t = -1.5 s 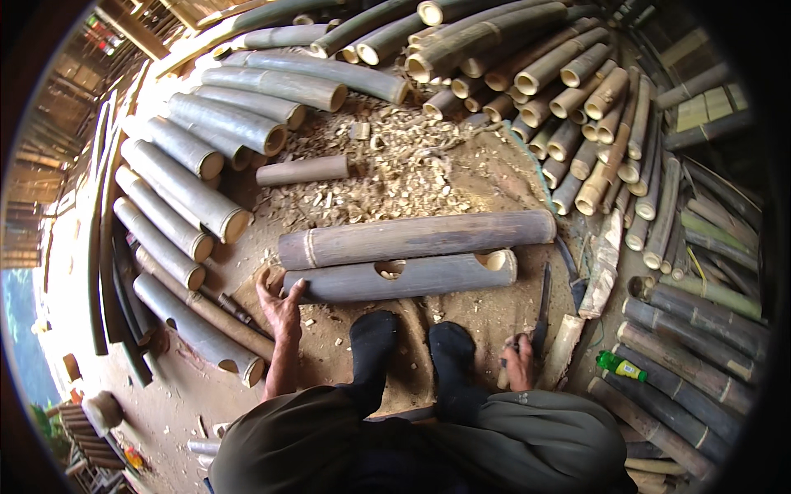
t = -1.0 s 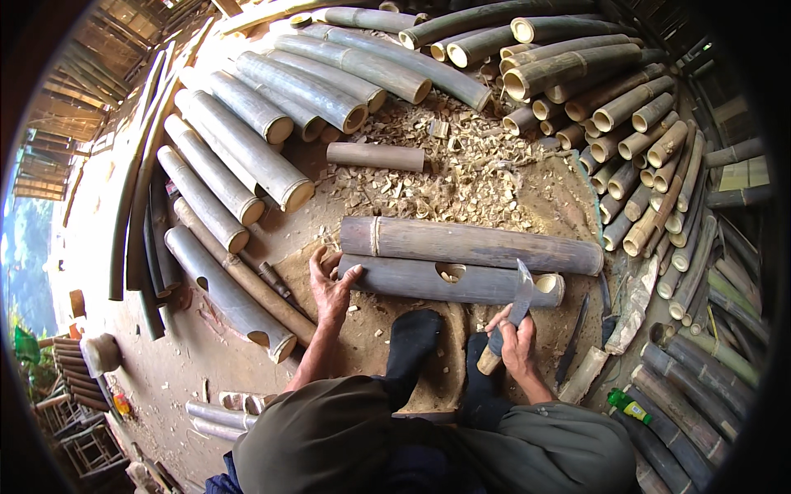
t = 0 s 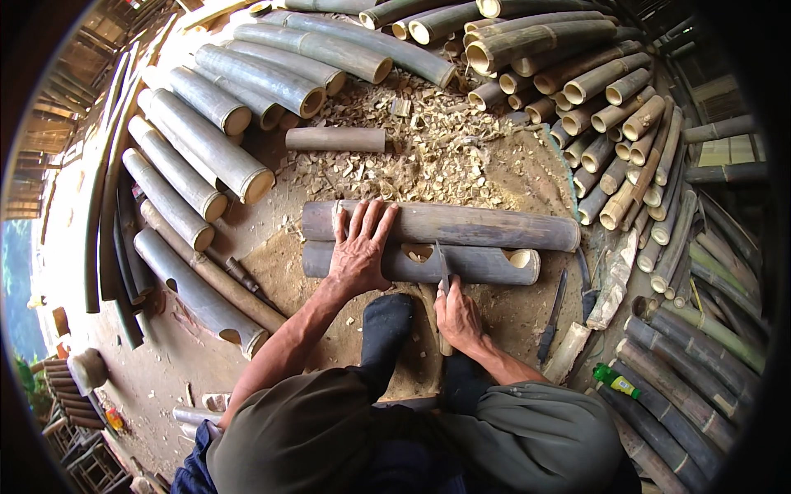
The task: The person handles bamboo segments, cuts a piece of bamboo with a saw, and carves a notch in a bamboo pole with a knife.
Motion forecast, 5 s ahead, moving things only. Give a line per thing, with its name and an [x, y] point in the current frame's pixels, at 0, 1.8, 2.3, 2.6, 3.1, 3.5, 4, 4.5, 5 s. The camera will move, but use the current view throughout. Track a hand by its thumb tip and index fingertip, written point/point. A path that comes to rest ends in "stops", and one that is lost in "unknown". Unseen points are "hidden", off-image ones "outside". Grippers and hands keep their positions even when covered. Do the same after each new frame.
gray bamboo segment with two notches: [423, 263] [426, 260] [432, 262] [431, 262] [433, 263] [431, 263] [429, 263] [428, 281] [511, 210]
short hooked carving knife: [444, 294] [484, 291] [526, 291] [528, 288] [529, 287] [507, 285] [507, 285] [512, 335] [522, 338]
left hand: [383, 280]/[392, 205] [388, 282]/[389, 203] [413, 273]/[430, 208] [411, 274]/[428, 210] [412, 273]/[430, 210] [410, 276]/[429, 208] [412, 276]/[431, 209] [388, 306]/[397, 260] [474, 272]/[454, 221]
right hand: [439, 295]/[446, 281] [479, 285]/[474, 281] [519, 291]/[525, 284] [523, 289]/[529, 281] [522, 288]/[530, 279] [498, 291]/[501, 287] [499, 288]/[504, 288] [489, 344]/[516, 330] [479, 315]/[490, 288]

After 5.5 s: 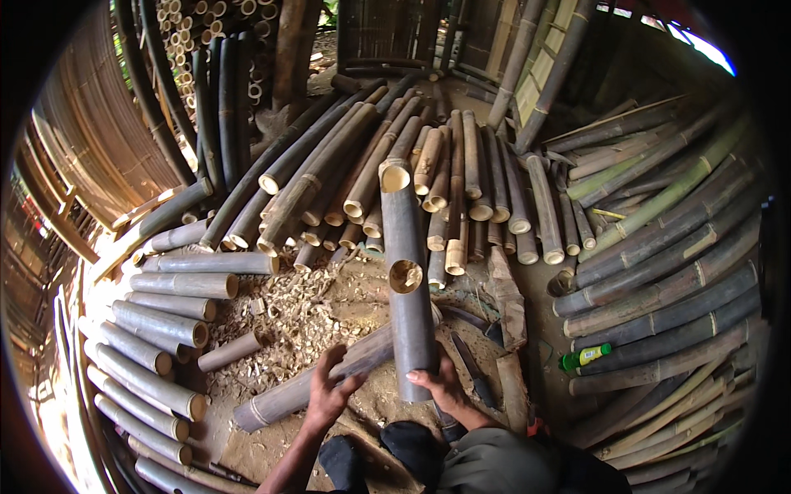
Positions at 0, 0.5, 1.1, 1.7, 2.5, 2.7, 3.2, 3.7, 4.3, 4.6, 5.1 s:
gray bamboo segment with two notches: [407, 284] [500, 260] [362, 181] [351, 163] stops
long purplish-brown bamboo segment: [336, 374] [336, 374] [336, 374] [341, 370] [296, 401] [275, 404] [274, 424] stops
pale wooden chopping block: [508, 300] [508, 300] [508, 300] [505, 291] [391, 377] [359, 383] [345, 390] stops
long machete with black handle: [473, 321] [473, 321] [473, 321] [473, 321] [473, 321] [473, 321] [473, 321] [473, 321] [472, 317] [426, 335] [331, 373]
left hand: [362, 378]/[341, 347] [317, 418]/[312, 408] [327, 421]/[320, 411] [338, 400]/[321, 359] [271, 434]/[264, 402] [252, 438]/[243, 409] [279, 443]/[273, 410] [344, 349]/[324, 316] [304, 435]/[291, 396] [292, 433]/[286, 408] [306, 433]/[292, 411]
right hand: [412, 375]/[420, 342] [491, 334]/[505, 315] [357, 217]/[365, 215] [501, 314]/[527, 299] [403, 419]/[421, 390] [367, 434]/[391, 392] [480, 391]/[495, 375] [486, 401]/[496, 389] [498, 331]/[502, 314] [453, 368]/[454, 352] [373, 401]/[372, 372]

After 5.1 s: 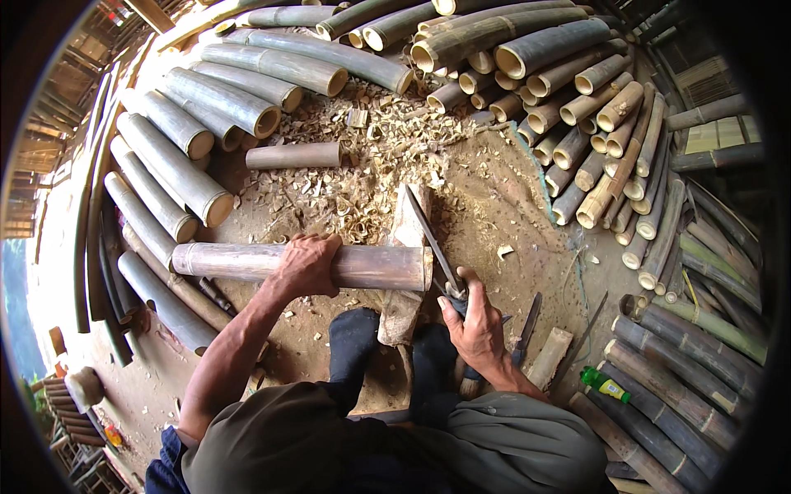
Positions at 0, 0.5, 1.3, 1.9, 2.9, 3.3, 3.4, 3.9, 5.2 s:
long machete with black handle: [436, 251] [423, 245] [435, 257] [426, 244] [428, 241] [436, 242] [420, 236] [428, 245] [428, 246]
left hand: [332, 288]/[332, 254] [333, 284]/[333, 254] [333, 286]/[334, 255] [333, 285]/[335, 253] [335, 278]/[336, 250] [334, 271]/[336, 244] [334, 272]/[333, 243] [335, 293]/[337, 252] [337, 280]/[335, 245]
right hand: [442, 300]/[462, 268] [443, 287]/[455, 275] [445, 289]/[454, 270] [444, 284]/[457, 276] [446, 286]/[456, 271] [454, 284]/[463, 274] [446, 286]/[460, 276] stops

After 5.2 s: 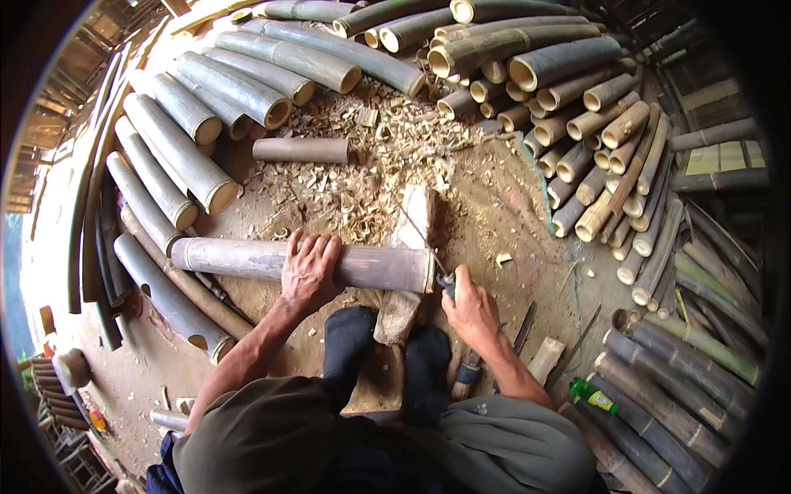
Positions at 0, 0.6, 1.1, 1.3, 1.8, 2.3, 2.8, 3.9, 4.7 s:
long machete with black handle: [429, 248] [438, 261] [425, 243] [428, 242] [425, 245] [441, 250] [443, 243] [432, 244] [430, 243]

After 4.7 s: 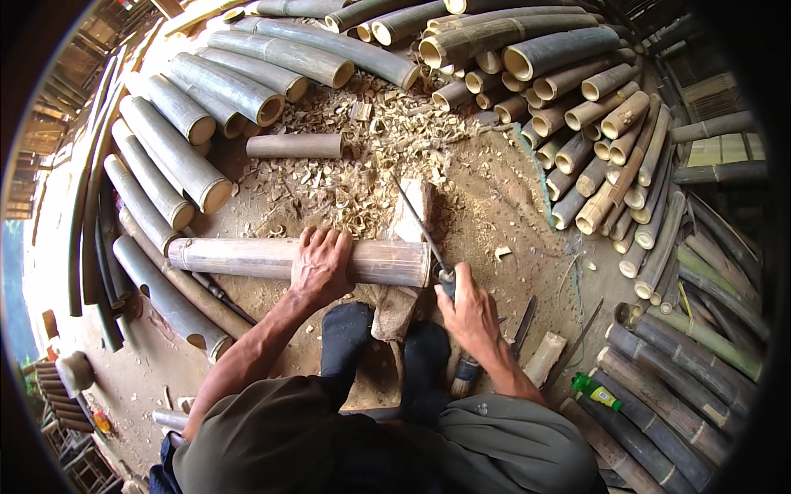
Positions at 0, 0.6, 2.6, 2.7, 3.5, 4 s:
long machete with black handle: [428, 237] [433, 239] [432, 236] [430, 229] [424, 233] [440, 250]

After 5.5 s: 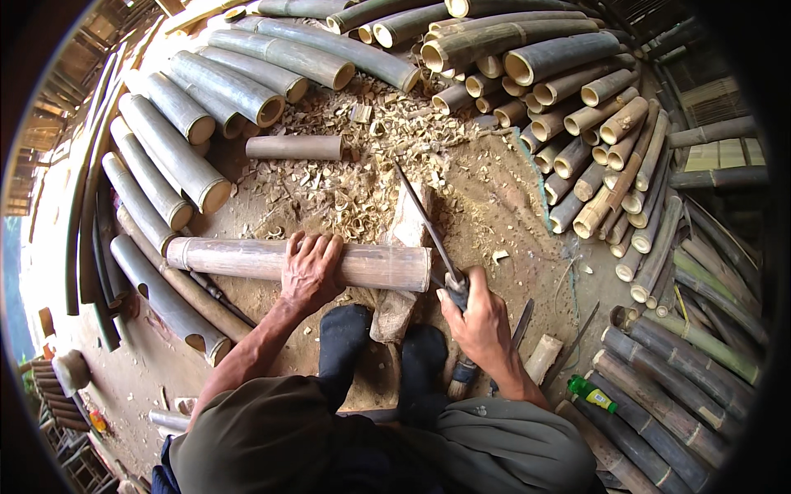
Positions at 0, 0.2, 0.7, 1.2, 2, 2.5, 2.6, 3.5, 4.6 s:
long machete with black handle: [434, 236] [431, 242] [429, 238] [426, 236] [429, 233] [437, 237] [430, 244] [432, 243] [455, 251]
left hand: [336, 268]/[338, 241] [338, 269]/[340, 240] [330, 277]/[334, 246] [332, 274]/[335, 247] [335, 271]/[334, 237] [330, 280]/[334, 241] [332, 276]/[334, 242] [333, 265]/[334, 232] [287, 279]/[293, 239]
right hand: [445, 293]/[463, 279] [449, 289]/[461, 283] [441, 293]/[457, 276] [439, 290]/[455, 272] [442, 289]/[458, 276] [443, 288]/[461, 278] [444, 287]/[458, 277] [439, 293]/[454, 282] [452, 303]/[469, 294]

